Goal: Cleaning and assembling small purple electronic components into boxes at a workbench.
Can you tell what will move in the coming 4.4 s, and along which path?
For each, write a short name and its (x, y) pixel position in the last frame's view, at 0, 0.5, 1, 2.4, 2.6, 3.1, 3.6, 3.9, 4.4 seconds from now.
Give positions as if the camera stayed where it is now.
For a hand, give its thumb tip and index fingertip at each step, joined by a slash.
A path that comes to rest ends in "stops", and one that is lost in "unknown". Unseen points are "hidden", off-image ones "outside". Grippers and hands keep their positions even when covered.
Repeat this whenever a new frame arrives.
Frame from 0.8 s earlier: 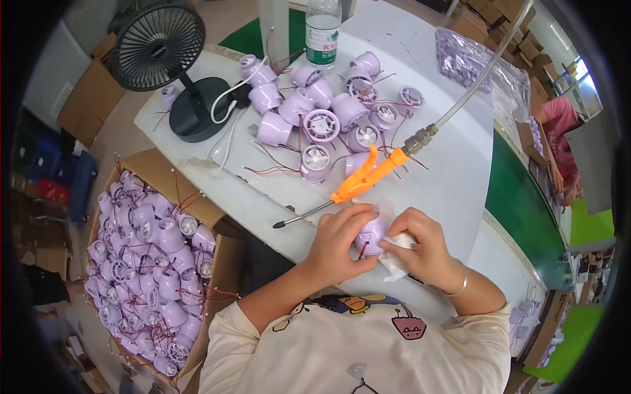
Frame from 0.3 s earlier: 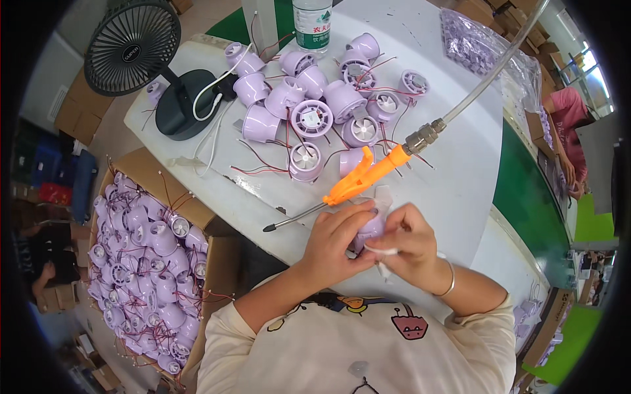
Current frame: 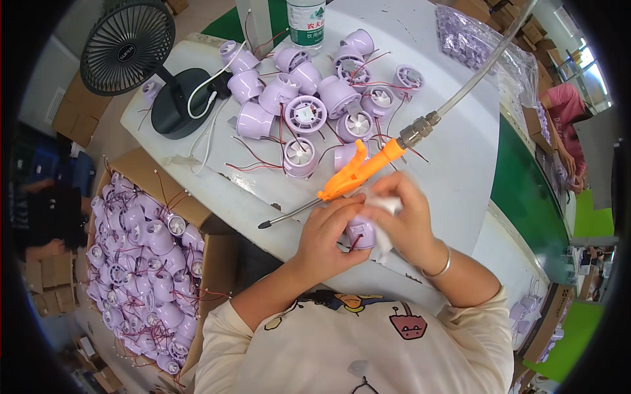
purple plastic component with red wires: (360, 232) (364, 229) (353, 229) (211, 217) (211, 211) (221, 214) (220, 236) (225, 252) (228, 257)
white wiping cloth: (383, 219) (388, 215) (383, 234) hidden outside outside stops
orange air blow gun: (359, 171) (359, 171) (359, 171) (359, 171) (359, 171) (359, 171) (359, 171) (385, 199) (344, 301)
left hand: (362, 244)/(362, 206) (359, 245)/(362, 209) (348, 253)/(338, 206) (189, 238)/(216, 196) (190, 230)/(215, 194) (202, 231)/(228, 199) (237, 250)/(201, 227) (239, 262)/(204, 252) (241, 263)/(212, 252)
right hand: (359, 214)/(374, 202) (370, 204)/(380, 201) (370, 217)/(370, 214) unknown

